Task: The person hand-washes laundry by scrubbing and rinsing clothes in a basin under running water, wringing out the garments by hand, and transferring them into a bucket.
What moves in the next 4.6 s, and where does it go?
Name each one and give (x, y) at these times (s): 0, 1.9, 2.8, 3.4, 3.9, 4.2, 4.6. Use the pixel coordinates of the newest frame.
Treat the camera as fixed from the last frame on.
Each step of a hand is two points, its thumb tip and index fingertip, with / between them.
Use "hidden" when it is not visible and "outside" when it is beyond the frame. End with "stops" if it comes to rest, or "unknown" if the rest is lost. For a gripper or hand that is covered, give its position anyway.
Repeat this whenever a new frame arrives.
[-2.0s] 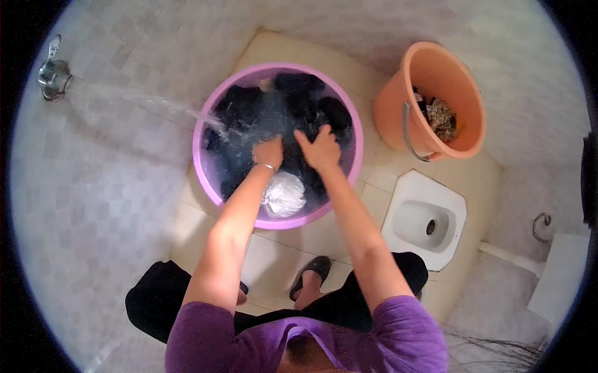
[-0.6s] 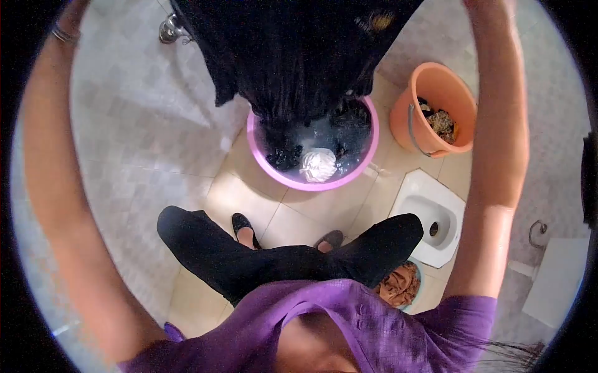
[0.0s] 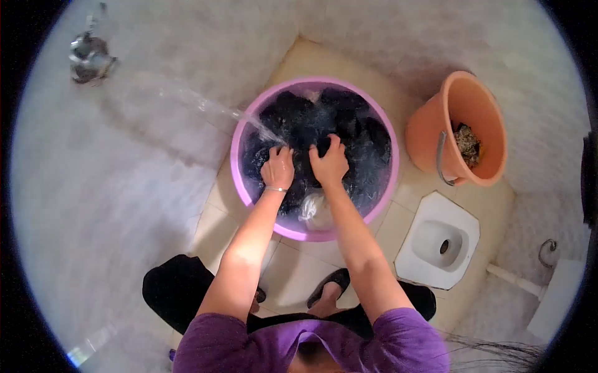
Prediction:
navy garment with yellow emblem: (306, 140) (252, 100) (315, 139) (316, 87) (273, 137) (230, 121) (257, 115)

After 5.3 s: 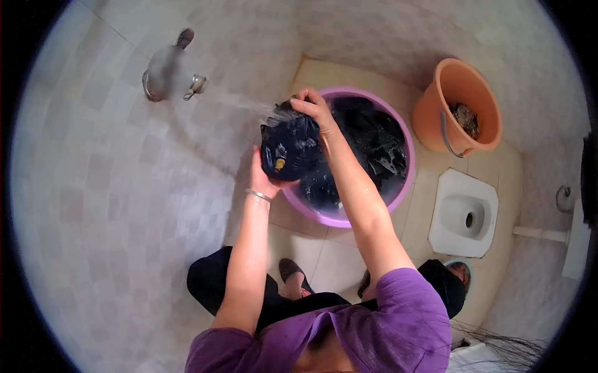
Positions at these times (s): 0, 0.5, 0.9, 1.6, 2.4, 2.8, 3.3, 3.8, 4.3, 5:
navy garment with yellow emblem: (290, 146) (293, 144) (301, 156) (343, 204) (460, 99) stops
black trousers: hidden hidden hidden hidden (363, 159) (349, 160) (405, 127) (377, 143) (349, 144) (347, 139)
left hand: (256, 146)/(281, 144) (260, 128)/(271, 124) (294, 147)/(284, 133) (358, 224)/(360, 220) (338, 168)/(335, 152) (324, 167)/(321, 163) (328, 106)/(327, 106) (301, 86)/(298, 81) (334, 192)/(336, 158) (338, 180)/(325, 162)
right hand: (296, 102)/(300, 99) (304, 118)/(308, 117) (304, 129)/(299, 131) (316, 183)/(323, 183) (373, 181)/(377, 159) (370, 168)/(372, 157) (470, 80)/(464, 67) (450, 59)/(440, 65) (352, 190)/(348, 167) (345, 158)/(348, 151)

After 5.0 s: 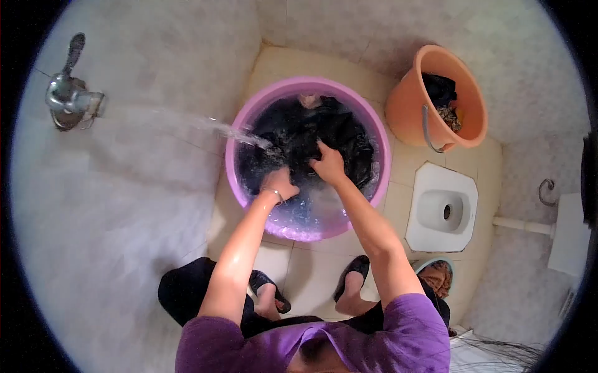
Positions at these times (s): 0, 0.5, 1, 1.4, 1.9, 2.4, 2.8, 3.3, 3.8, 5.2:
black trousers: (308, 140) (291, 150) (294, 161) (281, 170) (294, 143) (292, 152) (323, 29) hidden hidden (303, 141)
left hand: (300, 187)/(285, 165) (274, 147)/(271, 131) (249, 172)/(251, 163) (239, 164)/(234, 166) (271, 161)/(263, 153) (207, 166)/(206, 173) (95, 139)/(115, 169) unknown
right hand: (307, 161)/(310, 152) (302, 165)/(301, 145) (330, 204)/(329, 199) (311, 178)/(319, 168) (304, 163)/(317, 143) (361, 158)/(360, 151) (449, 58)/(441, 57) unknown

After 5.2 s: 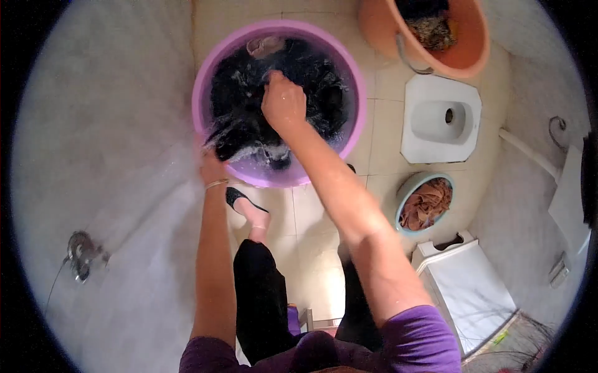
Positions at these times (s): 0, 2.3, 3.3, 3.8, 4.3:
black trousers: (262, 107) (199, 181) (218, 176) (253, 234) (316, 130)
left hand: (212, 143)/(200, 130) (200, 200)/(203, 185) (215, 189)/(196, 181) (273, 262)/(272, 271) (280, 144)/(262, 102)
right hand: (261, 99)/(262, 92) (178, 144)/(161, 130) (227, 133)/(222, 137) (215, 205)/(227, 205) (384, 86)/(369, 91)

